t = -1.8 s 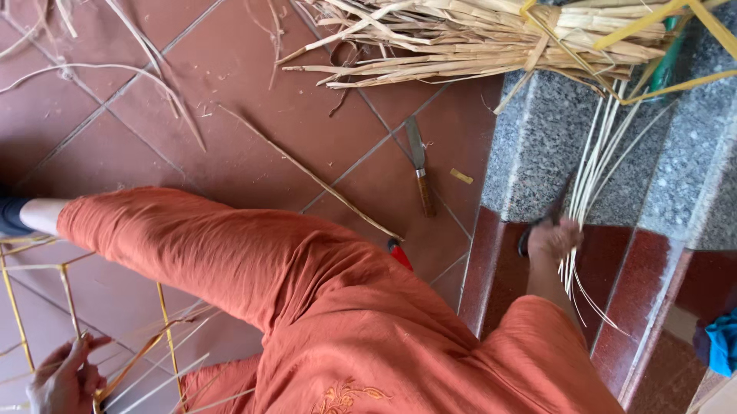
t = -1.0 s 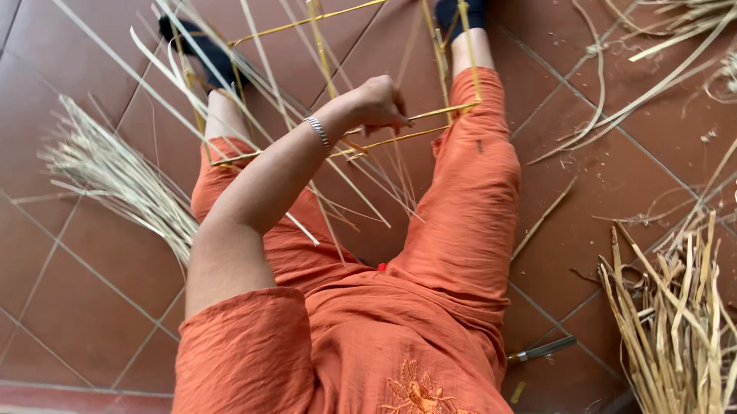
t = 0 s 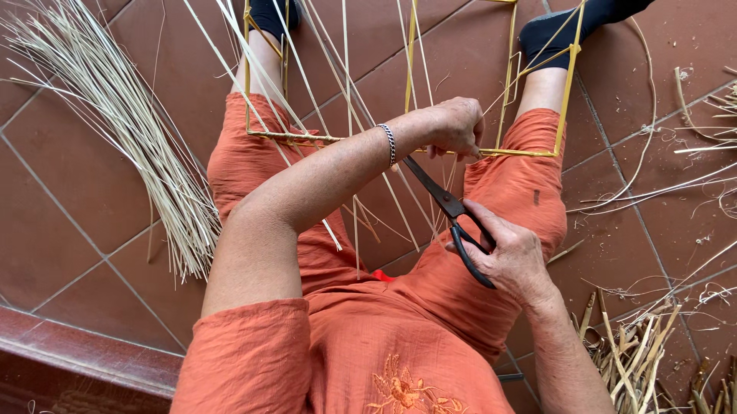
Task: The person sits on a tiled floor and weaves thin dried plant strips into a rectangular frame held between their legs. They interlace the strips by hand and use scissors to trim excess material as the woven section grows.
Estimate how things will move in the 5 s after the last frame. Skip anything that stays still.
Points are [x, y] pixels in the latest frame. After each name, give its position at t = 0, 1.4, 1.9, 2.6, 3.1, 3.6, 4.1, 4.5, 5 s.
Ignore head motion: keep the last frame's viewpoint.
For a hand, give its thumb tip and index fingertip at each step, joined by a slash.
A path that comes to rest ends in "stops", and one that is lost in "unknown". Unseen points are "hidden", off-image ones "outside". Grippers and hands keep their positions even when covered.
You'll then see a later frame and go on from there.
yellow wire basket frame: [409, 63] [405, 63] [400, 63] [404, 72] [426, 77] [447, 84] [450, 76] [440, 77] [412, 59]
black scissors: [451, 209] [428, 250] [562, 272] [548, 292] stops
thin pale reed: hidden hidden hidden hidden hidden [245, 87] [231, 68] [280, 63] [474, 41]
left hand: [472, 154]/[464, 156] [468, 156]/[461, 159] [461, 149]/[458, 158] [456, 156]/[459, 166] [405, 154]/[397, 109] [261, 156]/[256, 159] [267, 162]/[268, 158] [141, 150]/[143, 154] [469, 98]/[468, 93]
right hand: [450, 244]/[467, 200] [430, 275]/[435, 246] [542, 280]/[567, 277] [484, 185]/[481, 173] [492, 177]/[491, 177] [524, 204]/[517, 207] [527, 201]/[517, 207] [513, 194]/[508, 194] [485, 173]/[484, 173]

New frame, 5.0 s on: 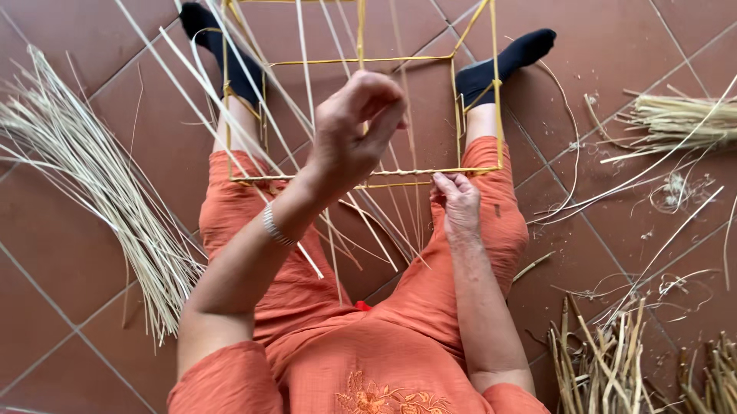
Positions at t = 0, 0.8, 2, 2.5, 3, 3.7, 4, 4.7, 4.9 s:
yellow wire basket frame: [363, 80] [373, 79] [368, 88] [363, 96] [358, 94] [370, 88] stops
flat tan plant strip: [374, 219] [374, 219] [374, 219] [378, 225] [395, 233] [457, 326] [427, 274] [402, 243] [411, 243]
thin pale reed: [397, 58] [444, 72] [431, 98] [439, 100] [432, 99] [440, 93] [432, 94] [420, 93] [421, 91]
left hand: [402, 104]/[399, 100] [444, 118]/[443, 107] [437, 158]/[433, 155] [426, 158]/[431, 156] [429, 167]/[430, 165] [437, 163]/[437, 165] [433, 166]/[436, 167] [432, 169]/[432, 168] [433, 166]/[436, 158]
right hand: [440, 176]/[440, 176] [436, 167]/[435, 166] [444, 168]/[437, 164] [379, 256]/[371, 251] [365, 232]/[362, 217] [479, 305]/[470, 287] [438, 230]/[431, 227] [424, 193]/[418, 194] [429, 202]/[426, 193]

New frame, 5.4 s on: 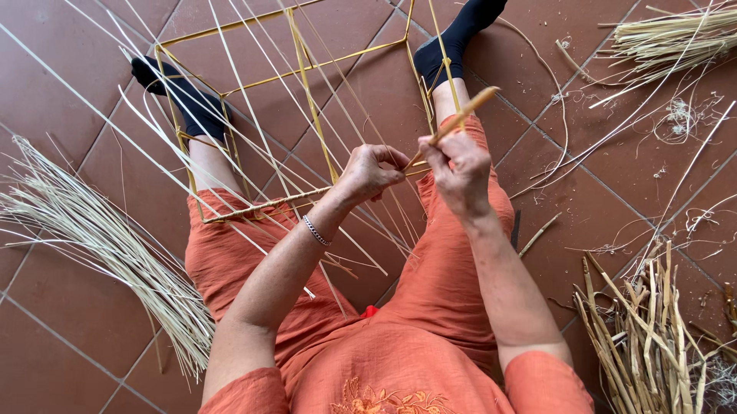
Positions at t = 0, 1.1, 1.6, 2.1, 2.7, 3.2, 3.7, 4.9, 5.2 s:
yellow wire basket frame: [309, 101] [306, 103] [311, 99] [304, 97] [298, 108] [322, 118] [374, 92] [313, 121] [312, 105]
flat tan plant strip: [451, 124] [417, 174] [422, 154] [447, 112] [417, 184] [425, 210] [466, 209] [427, 206] [434, 192]
thin pale reed: [355, 98] [373, 82] [386, 82] [357, 81] [351, 96] [351, 103] outside [343, 117] [365, 81]
thin pale reed: hidden hidden hidden hidden hidden hidden [211, 149] [348, 157] [399, 74]
left hand: [401, 174]/[408, 166] [402, 170]/[400, 157] [401, 170]/[404, 151] [408, 171]/[409, 166] [347, 186]/[338, 145] [178, 254]/[179, 249] [252, 220]/[240, 223] [294, 143]/[285, 142] [409, 128]/[407, 126]
right hand: [425, 144]/[424, 145] [418, 177]/[417, 176] [429, 143]/[441, 143] [427, 146]/[438, 144] [421, 191]/[426, 190] [444, 209]/[441, 205] [484, 211]/[487, 211] [437, 209]/[439, 207] [441, 196]/[438, 201]

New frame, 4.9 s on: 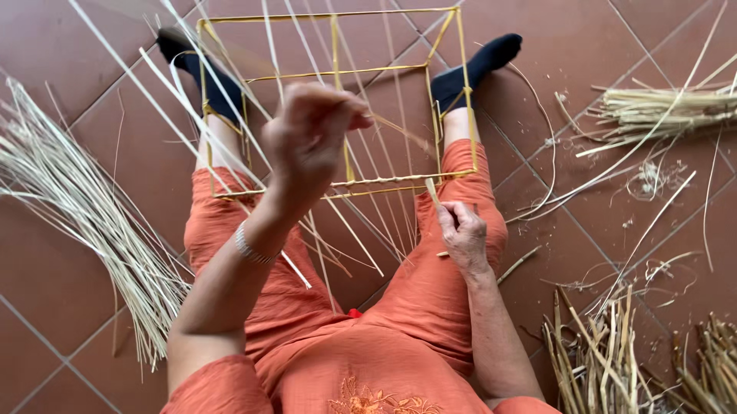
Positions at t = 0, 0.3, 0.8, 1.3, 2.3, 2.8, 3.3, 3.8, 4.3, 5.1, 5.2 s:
yellow wire basket frame: [340, 101] [345, 84] [354, 76] [348, 71] [349, 70] [356, 70] [355, 75] [346, 76] [347, 76] [339, 82] [335, 79]
flat tan plant strip: [435, 201] [440, 189] [469, 144] [438, 97] [432, 167] [452, 175] [459, 157] [470, 146] [462, 164] [446, 177] [444, 176]
thin pale reed: [368, 103] [400, 74] [396, 62] [391, 65] [392, 69] [398, 61] [402, 60] [391, 53] [392, 54] [386, 60] [379, 58]
thin pale reed: [397, 129] [437, 72] [426, 69] [416, 72] [434, 74] [435, 73] [440, 72] [424, 69] [425, 70] [433, 81] [404, 78]
left hand: [349, 106]/[343, 101] [434, 125]/[433, 122] [437, 151]/[427, 138] [434, 156]/[436, 151] [435, 150]/[432, 145] [433, 161]/[444, 147] [442, 174]/[441, 153] [435, 172]/[438, 171] [439, 170]/[442, 142] [438, 171]/[437, 152] [421, 163]/[421, 123]
right hand: [440, 208]/[442, 207] [447, 196]/[443, 201] [471, 119]/[456, 130] [435, 177]/[433, 169] [434, 175]/[429, 181] [456, 182]/[465, 183] [469, 149]/[483, 154] [457, 161]/[461, 163] [475, 161]/[478, 157] [443, 183]/[447, 185] [443, 181]/[447, 183]

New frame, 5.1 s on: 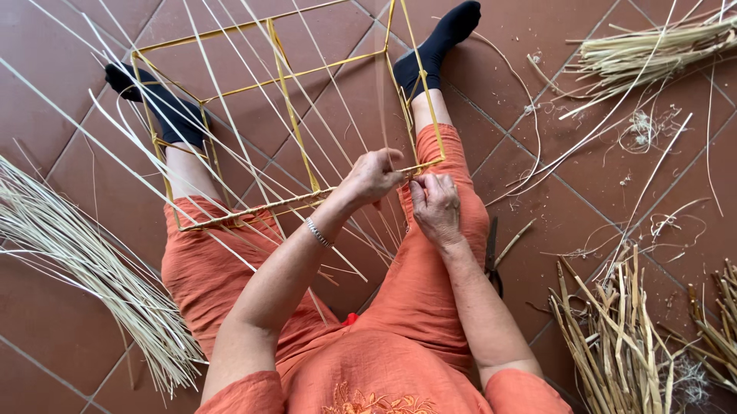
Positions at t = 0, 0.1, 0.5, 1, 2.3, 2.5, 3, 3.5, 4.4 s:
yellow wire basket frame: [288, 106] [284, 103] [318, 116] [376, 93] [293, 102] [302, 95] [312, 89] [302, 94] [311, 91]
flat tan plant strip: [415, 177] [413, 176] [434, 190] [489, 198] [421, 181] [426, 175] [441, 162] [441, 116] [425, 169]
thin pale reed: [328, 75] [324, 73] hidden hidden hidden [340, 63] [353, 67] [344, 66] [353, 69]
thin pale reed: [380, 86] [353, 88] [343, 97] outside [360, 71] [360, 92] [368, 81] [358, 85] [367, 87]
thin pale reed: hidden hidden hidden [199, 141] [328, 33] [410, 49] [408, 61] [404, 67] [400, 65]
left hand: [402, 174]/[400, 154] [380, 172]/[374, 131] [126, 213]/[121, 205] [241, 216]/[231, 217] [374, 85]/[368, 82] [412, 113]/[411, 103] [423, 148]/[418, 143] [423, 155]/[428, 149] [422, 154]/[424, 151]
right hand: [412, 184]/[417, 185] [412, 181]/[417, 183] [434, 195]/[434, 194] [485, 202]/[487, 207] [426, 193]/[429, 193] [431, 191]/[433, 190] [449, 167]/[451, 160] [461, 139]/[476, 124] [423, 175]/[427, 178]

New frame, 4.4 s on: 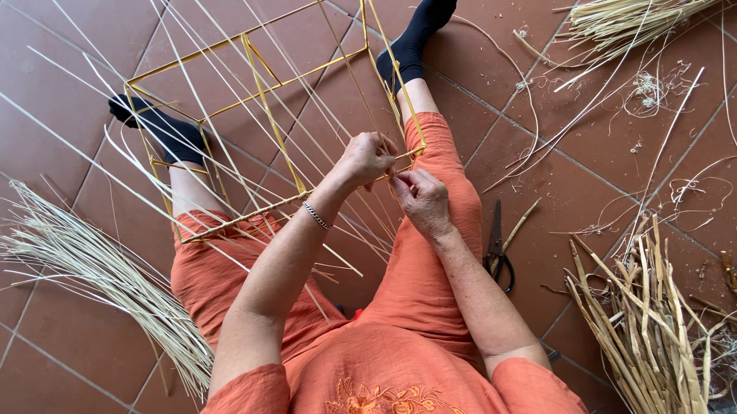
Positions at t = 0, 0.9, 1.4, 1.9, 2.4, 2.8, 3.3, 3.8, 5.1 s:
yellow wire basket frame: [267, 115] [261, 116] [255, 117] [259, 118] [256, 121] [255, 129] [306, 134] [336, 115] [278, 129]
flat tan plant strip: [394, 173] [414, 154] [406, 154] [405, 158] [408, 168] [402, 174] [442, 187] [459, 191] [423, 177]
thin pale reed: [305, 86] [297, 88] [290, 87] [295, 86] [291, 89] [291, 95] hidden hidden hidden
thin pale reed: [322, 101] [315, 102] [309, 101] [313, 103] [310, 108] [314, 118] hidden hidden hidden
thin pale reed: [351, 75] [350, 75] [353, 72] [351, 73] [383, 74] [351, 96] [343, 69] outside hidden
thin pale reed: hidden hidden hidden hidden hidden hidden hidden [184, 168] [346, 41]
left hand: [389, 158]/[391, 154] [392, 165]/[386, 146] [394, 165]/[395, 162] [397, 166]/[390, 147] [397, 166]/[401, 164] [370, 173]/[367, 144] [142, 259]/[140, 254] [243, 242]/[240, 246] [398, 110]/[397, 105]
right hand: [392, 179]/[397, 180] [422, 148]/[423, 148] [415, 126]/[426, 120] [414, 144]/[419, 145] [419, 127]/[425, 128] [404, 178]/[408, 175] [444, 195]/[443, 184] [449, 188]/[456, 186] [426, 186]/[430, 185]

